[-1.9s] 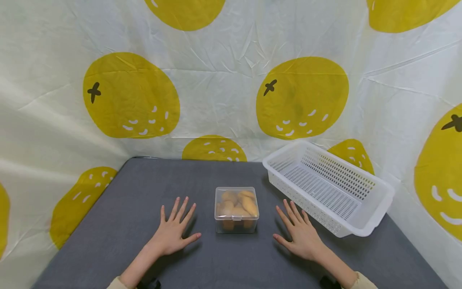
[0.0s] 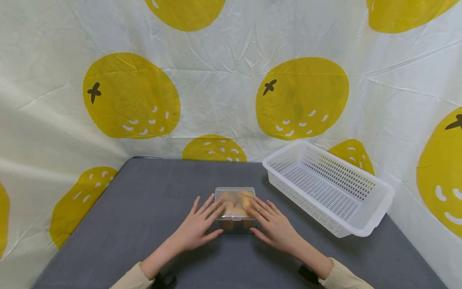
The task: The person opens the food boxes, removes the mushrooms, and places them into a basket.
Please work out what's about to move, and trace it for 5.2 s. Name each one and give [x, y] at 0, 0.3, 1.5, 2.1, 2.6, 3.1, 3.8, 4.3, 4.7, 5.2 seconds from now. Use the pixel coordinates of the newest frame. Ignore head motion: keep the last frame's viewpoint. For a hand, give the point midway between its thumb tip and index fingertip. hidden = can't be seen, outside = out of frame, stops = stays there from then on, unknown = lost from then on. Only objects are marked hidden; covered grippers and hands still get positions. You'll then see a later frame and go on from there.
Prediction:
clear plastic hinged box lid: [235, 202] [235, 202] [235, 202] [236, 202] [235, 201] [235, 199] [235, 195] [235, 192] stops
left hand: [228, 219] [231, 217] [234, 213] [234, 214] [234, 213] [232, 210] [232, 208] [223, 208] [215, 211] [216, 215]
right hand: [252, 219] [248, 219] [240, 215] [238, 214] [240, 212] [240, 210] [245, 207] [251, 209] [251, 212] [248, 216]

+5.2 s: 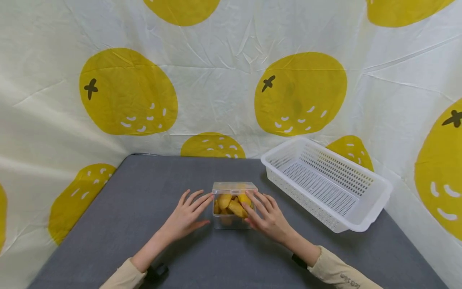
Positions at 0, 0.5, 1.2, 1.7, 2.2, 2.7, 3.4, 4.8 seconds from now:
clear plastic hinged box lid: [234, 187] [235, 183] [234, 174] stops
tan mushroom with thick stem: [236, 208] [236, 208] [236, 208] [236, 208] [232, 206] [230, 204] [243, 199] [308, 164]
left hand: [215, 212] [220, 208] [222, 202] stops
right hand: [247, 212] [244, 215] [236, 212] [236, 210] [237, 208] [238, 206] [257, 201] [324, 165]

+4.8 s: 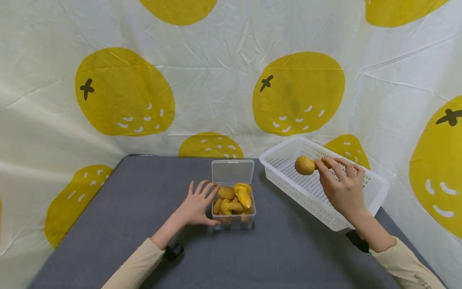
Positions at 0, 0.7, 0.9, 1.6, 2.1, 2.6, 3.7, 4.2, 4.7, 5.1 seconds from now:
tan mushroom with thick stem: [308, 165] [325, 146] [323, 143] [315, 143] [315, 157] [341, 183] stops
right hand: [324, 166] [342, 146] [338, 143] [328, 143] [325, 148] [327, 146] [315, 159] [296, 171] [279, 184] [264, 196]

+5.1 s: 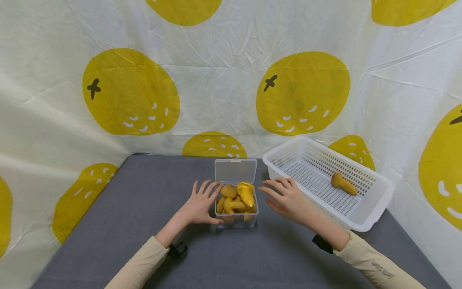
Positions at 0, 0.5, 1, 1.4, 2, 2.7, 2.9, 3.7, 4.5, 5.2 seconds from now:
bright yellow flat-capped mushroom: [246, 194] [246, 194] [246, 193] [246, 192] [246, 192] [246, 190] [247, 190] [261, 187] [283, 181] [314, 158]
right hand: [266, 196] [256, 206] [254, 206] [252, 205] [252, 204] [253, 199] [254, 198] [269, 196] [301, 182] [333, 158]

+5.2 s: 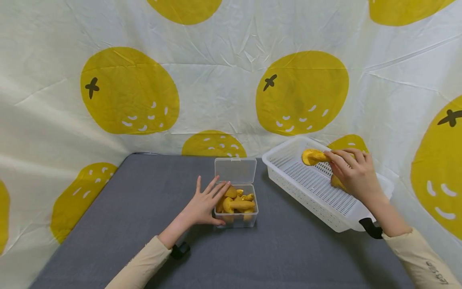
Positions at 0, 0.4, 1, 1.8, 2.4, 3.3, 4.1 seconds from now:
bright yellow flat-capped mushroom: [315, 157] [323, 147] [329, 142] [325, 151] [329, 178] stops
right hand: [334, 157] [341, 147] [344, 141] [336, 147] [340, 150] [324, 158] [284, 184]

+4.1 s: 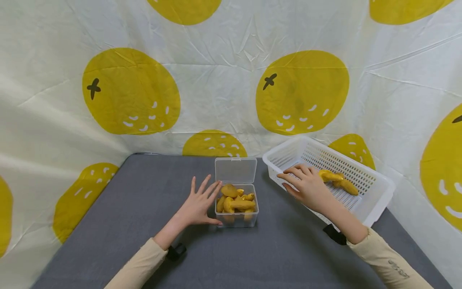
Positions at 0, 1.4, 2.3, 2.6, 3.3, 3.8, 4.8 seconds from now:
tan mushroom with round cap: [236, 205] [234, 205] [233, 205] [233, 204] [237, 201] [246, 195] [285, 170]
right hand: [284, 182] [242, 204] [242, 205] [242, 205] [247, 201] [255, 196] [295, 170]

